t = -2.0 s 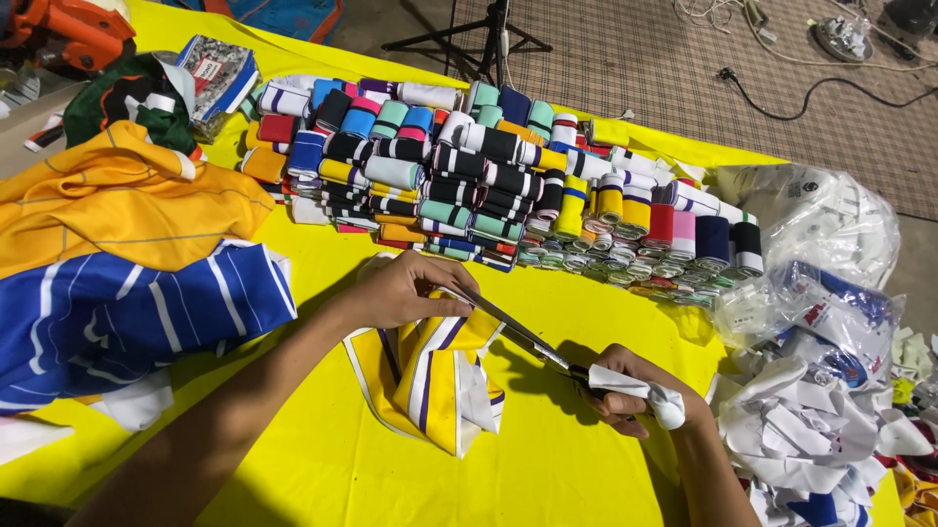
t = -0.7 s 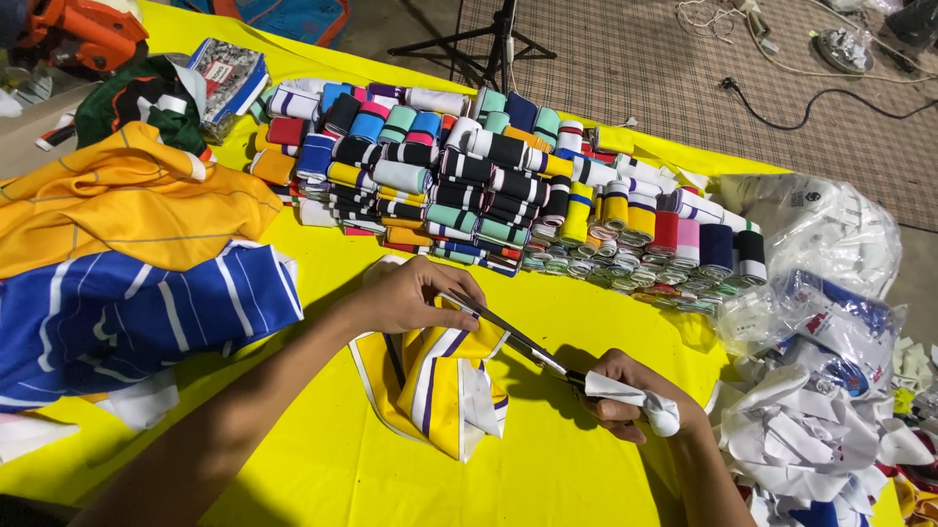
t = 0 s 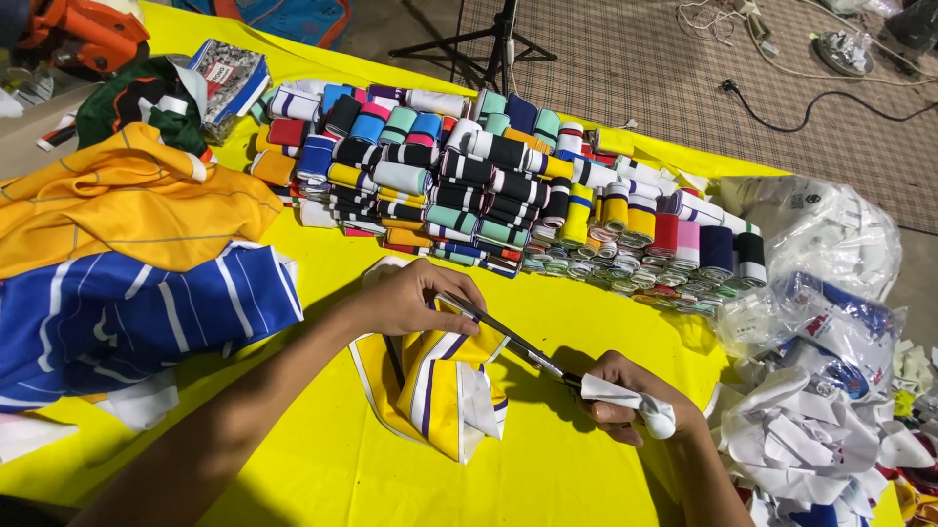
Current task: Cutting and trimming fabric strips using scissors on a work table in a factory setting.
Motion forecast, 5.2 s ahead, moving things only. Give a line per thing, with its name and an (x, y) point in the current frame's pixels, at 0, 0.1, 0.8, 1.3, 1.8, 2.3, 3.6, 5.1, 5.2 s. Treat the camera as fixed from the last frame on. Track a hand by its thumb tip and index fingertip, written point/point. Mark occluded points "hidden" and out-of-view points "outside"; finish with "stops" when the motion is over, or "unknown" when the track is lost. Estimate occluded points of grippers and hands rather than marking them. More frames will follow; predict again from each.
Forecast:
large scissors with cloth-wrapped handle: (539, 359) (539, 358) (535, 360) (532, 360) (531, 357) (548, 300) (536, 294) (537, 289) (542, 287)
yellow fabric with purple and white stripes: (435, 375) (435, 374) (434, 377) (434, 378) (432, 376) (431, 379) (423, 316) (433, 295) (435, 295)
left hand: (476, 328)/(479, 319) (475, 327)/(480, 318) (479, 333)/(480, 324) (479, 335)/(481, 326) (474, 328)/(481, 313) (476, 336)/(499, 308) (382, 280)/(464, 212) (483, 346)/(497, 328) (485, 352)/(497, 353)
right hand: (600, 414)/(594, 391) (598, 414)/(595, 392) (594, 418)/(589, 392) (596, 415)/(586, 391) (590, 411)/(583, 393) (543, 378)/(558, 387) (510, 362)/(532, 374) (504, 357)/(512, 360) (506, 354)/(517, 357)

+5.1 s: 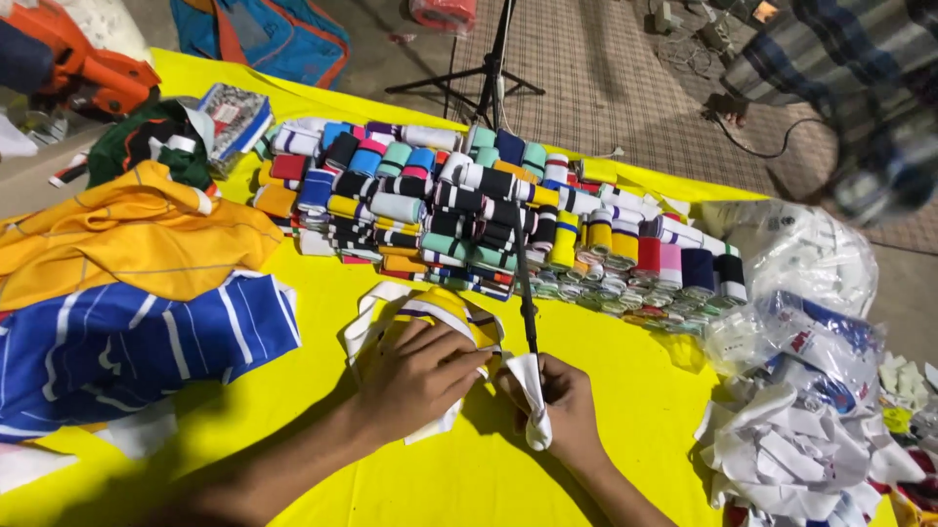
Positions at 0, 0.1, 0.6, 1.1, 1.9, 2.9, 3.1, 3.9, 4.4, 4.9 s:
large scissors with cloth-wrapped handle: (528, 312) (532, 310) (563, 300) (548, 322) (551, 314) (564, 301) (578, 299) (562, 297) (563, 278) (563, 281)
yellow fabric with purple and white stripes: (428, 319) (430, 319) (430, 328) (418, 306) (419, 310) (413, 308) (417, 307) (412, 310) stops
left hand: (477, 368)/(490, 350) (479, 374)/(491, 374) (438, 407)/(448, 435) (498, 398)/(482, 340) (484, 378)/(484, 371) (486, 379)/(490, 362) (483, 373)/(486, 334) (497, 357)/(511, 333) (501, 358)/(498, 325) (501, 351)/(504, 335)
right hand: (497, 378)/(506, 382) (500, 376)/(510, 378) (519, 367)/(540, 375) (505, 387)/(524, 388) (503, 375)/(521, 381) (516, 373)/(538, 364) (526, 364)/(545, 357) (537, 362)/(554, 356) (533, 329)/(552, 333) (534, 340)/(549, 346)

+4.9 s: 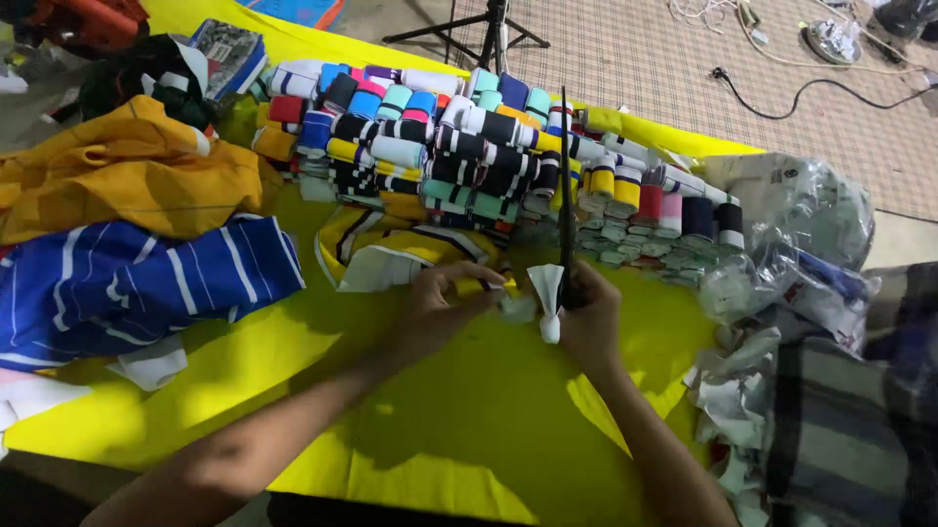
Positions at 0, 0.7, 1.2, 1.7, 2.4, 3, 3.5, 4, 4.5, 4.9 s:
large scissors with cloth-wrapped handle: (566, 227) (515, 320) stops
yellow fabric with purple and white stripes: (410, 249) (409, 234) (413, 229) (424, 237) stops
left hand: (502, 293)/(505, 278) (435, 230)/(436, 209) (427, 218)/(425, 196) (450, 244)/(444, 206) (453, 256)/(451, 210) stops
right hand: (535, 285)/(549, 290) (565, 381)/(557, 398) (558, 378)/(561, 398) (548, 375)/(553, 389) (539, 375)/(553, 386) (541, 376)/(554, 387) (536, 376)/(553, 386) (537, 375)/(552, 388) (533, 376)/(562, 388) (527, 374)/(563, 386)

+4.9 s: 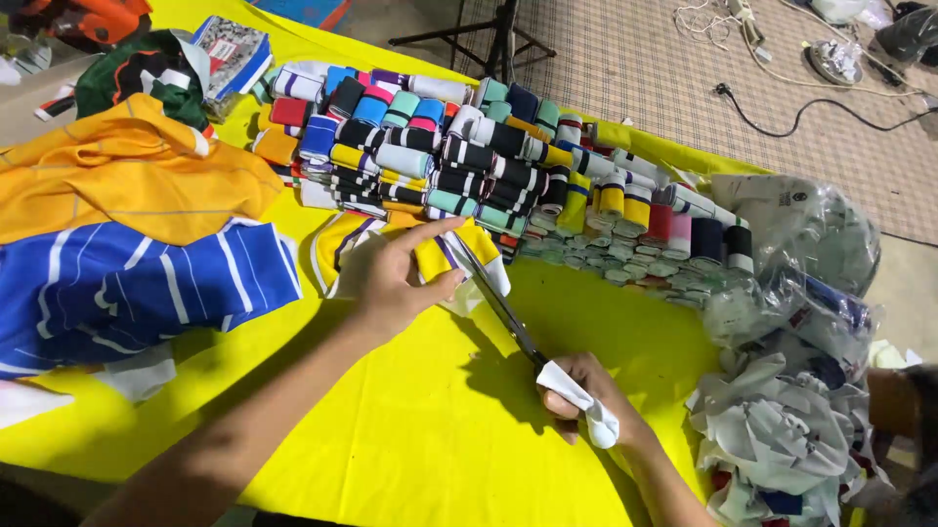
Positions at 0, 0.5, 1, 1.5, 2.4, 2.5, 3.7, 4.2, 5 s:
right hand: (531, 394)/(568, 408) (534, 401)/(553, 413) (529, 399)/(558, 412) (534, 405)/(560, 416) (527, 401)/(548, 414) stops

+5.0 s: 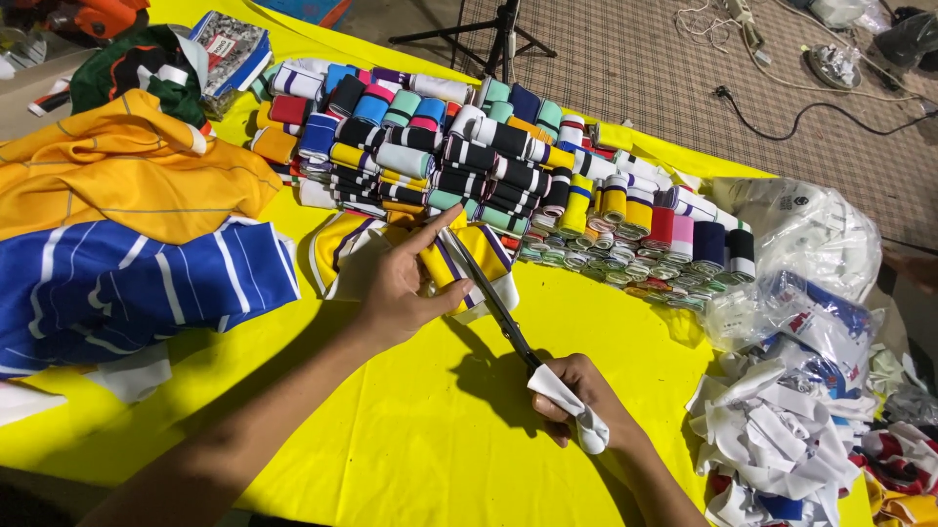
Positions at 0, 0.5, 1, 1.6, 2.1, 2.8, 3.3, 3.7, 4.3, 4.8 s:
left hand: (470, 287)/(460, 207) (470, 288)/(460, 207) (463, 270)/(452, 204) (461, 262)/(440, 206) (453, 255)/(436, 196) (464, 275)/(446, 203) (470, 282)/(445, 206) stops
right hand: (524, 402)/(554, 413) (531, 406)/(555, 417) (537, 398)/(549, 411) (530, 388)/(553, 408) (504, 397)/(538, 412) (531, 405)/(529, 419) (523, 404)/(533, 417) (525, 407)/(532, 417) (497, 400)/(535, 417) (504, 407)/(533, 416)

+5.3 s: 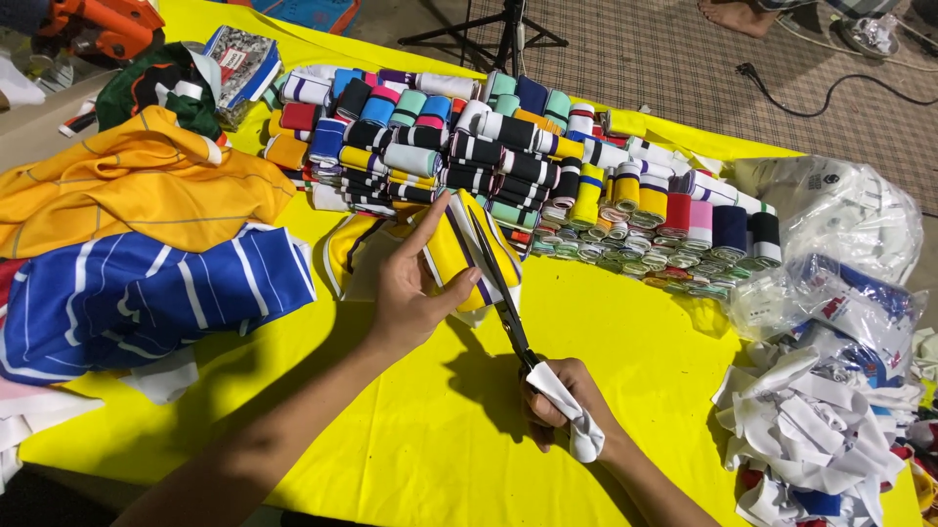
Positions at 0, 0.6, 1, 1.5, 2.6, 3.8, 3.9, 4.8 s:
left hand: (478, 276)/(448, 198) (478, 279)/(451, 201) (478, 280)/(451, 201) (482, 285)/(451, 205) (485, 288)/(454, 206) (464, 254)/(462, 217) (467, 254)/(454, 213) (479, 279)/(451, 199)
right hand: (522, 396)/(542, 411) (522, 387)/(546, 409) (538, 401)/(551, 412) (520, 390)/(549, 413) (527, 388)/(549, 410) (526, 381)/(560, 410) (526, 386)/(558, 410) (545, 402)/(540, 412)

